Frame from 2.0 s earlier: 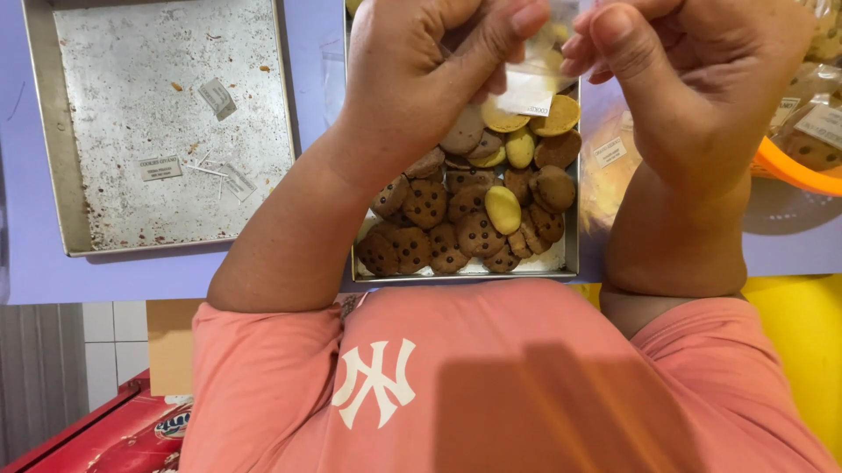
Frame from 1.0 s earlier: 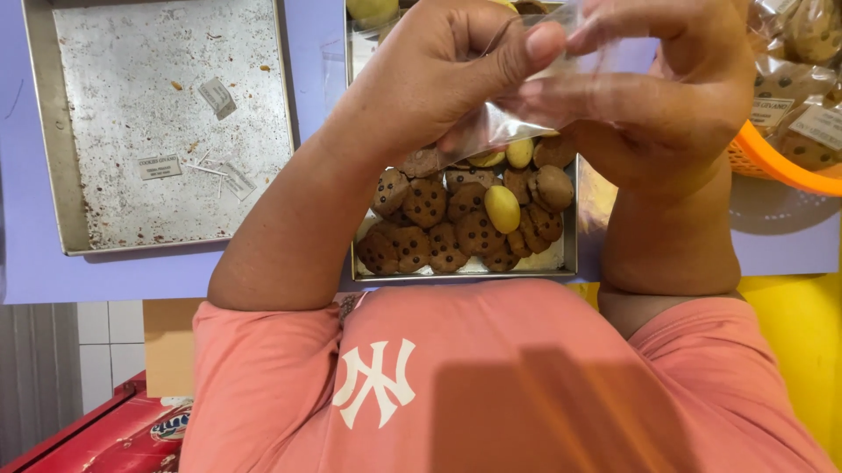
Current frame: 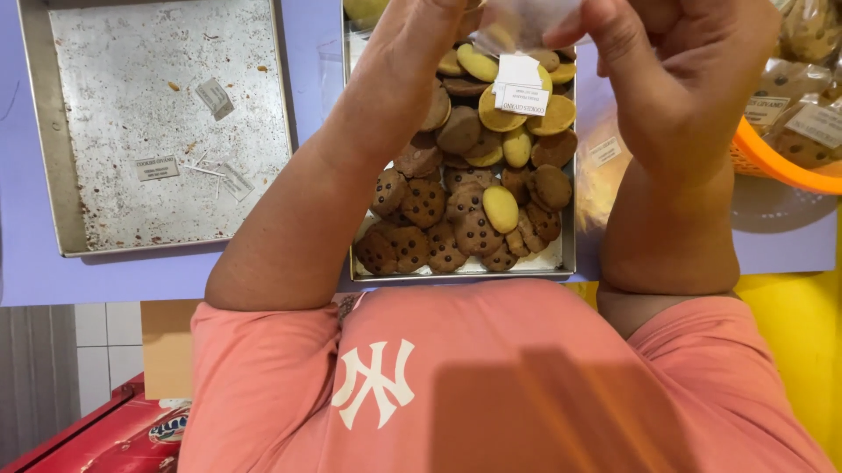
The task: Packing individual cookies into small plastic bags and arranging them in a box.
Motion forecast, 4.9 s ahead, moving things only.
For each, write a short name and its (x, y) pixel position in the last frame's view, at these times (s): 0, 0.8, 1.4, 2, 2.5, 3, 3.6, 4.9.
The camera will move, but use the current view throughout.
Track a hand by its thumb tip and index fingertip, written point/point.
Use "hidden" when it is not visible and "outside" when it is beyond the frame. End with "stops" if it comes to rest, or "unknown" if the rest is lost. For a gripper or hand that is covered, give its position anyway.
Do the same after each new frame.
small clear plastic bag: (520, 24) (545, 23) (526, 47) (461, 55) (424, 59) (420, 56) (450, 65) (465, 66)
brown chocolate chip cookie: (417, 156) (417, 156) (417, 156) (417, 156) (417, 156) (393, 159) (521, 67) (431, 74)
left hand: outside/(503, 1) (522, 7)/(554, 6) (511, 12)/(487, 30) unknown
right hand: (590, 2)/(592, 8) (544, 98)/outside (504, 98)/(483, 22) (565, 83)/(563, 62) (441, 167)/(428, 160) (425, 155)/(418, 152) (590, 59)/(570, 61) (548, 92)/(546, 76)

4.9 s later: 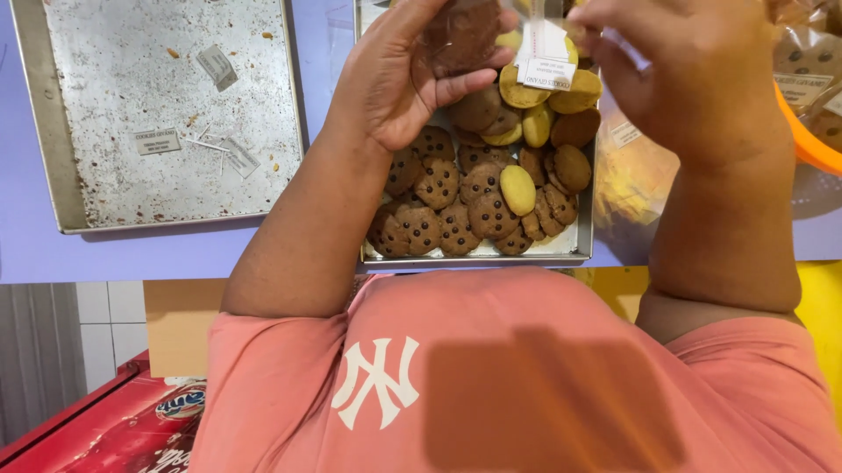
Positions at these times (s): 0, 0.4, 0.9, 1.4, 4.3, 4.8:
small clear plastic bag: (484, 33) (492, 30) (494, 32) (501, 42) outside (579, 24)
brown chocolate chip cookie: (460, 34) (469, 32) (469, 37) (484, 45) outside outside
white printed paper label: (546, 74) (547, 68) (596, 23) (556, 41) (594, 15) (588, 43)
left hand: outside/(491, 1) outside outside outside/(503, 3) outside outside
right hand: (570, 64)/(569, 46) (575, 79)/(557, 69) (638, 13)/(628, 20) (598, 34)/(577, 43) unknown

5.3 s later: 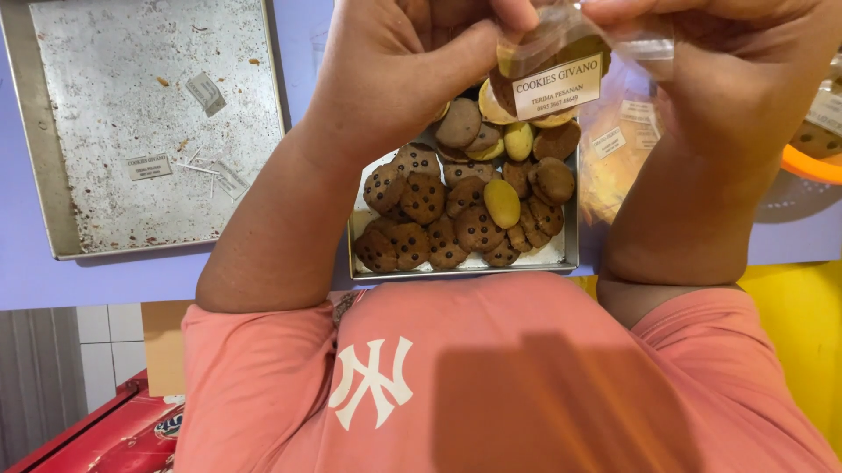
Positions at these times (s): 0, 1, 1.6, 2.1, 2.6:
small clear plastic bag: (555, 66) (554, 109) (550, 95) (550, 58) (558, 25)
brown chocolate chip cookie: (550, 63) (557, 90) (550, 81) (547, 53) (554, 23)
white printed paper label: (556, 87) (560, 138) (557, 116) (550, 54) hidden
left hand: (507, 33)/(522, 32) (502, 67)/(507, 80) (511, 30)/(505, 53) (493, 31)/(510, 15) (543, 22)/outside
right hand: (605, 56)/outside (632, 59)/(620, 105) (644, 70)/(628, 86) (575, 66)/(590, 34) (592, 0)/outside

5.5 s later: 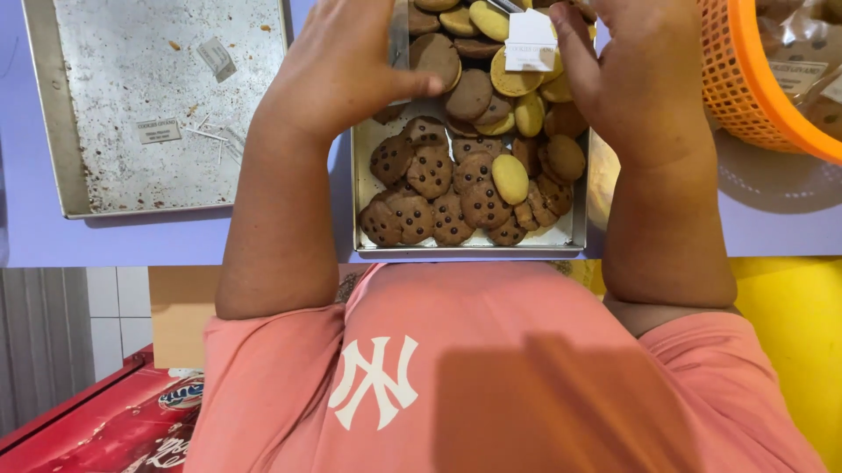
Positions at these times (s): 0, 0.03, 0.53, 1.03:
left hand: (436, 86)/outside (430, 112)/outside (381, 105)/(389, 4) (337, 33)/(357, 19)
right hand: (563, 7)/(586, 28) (563, 5)/(588, 24) outside outside/(732, 18)

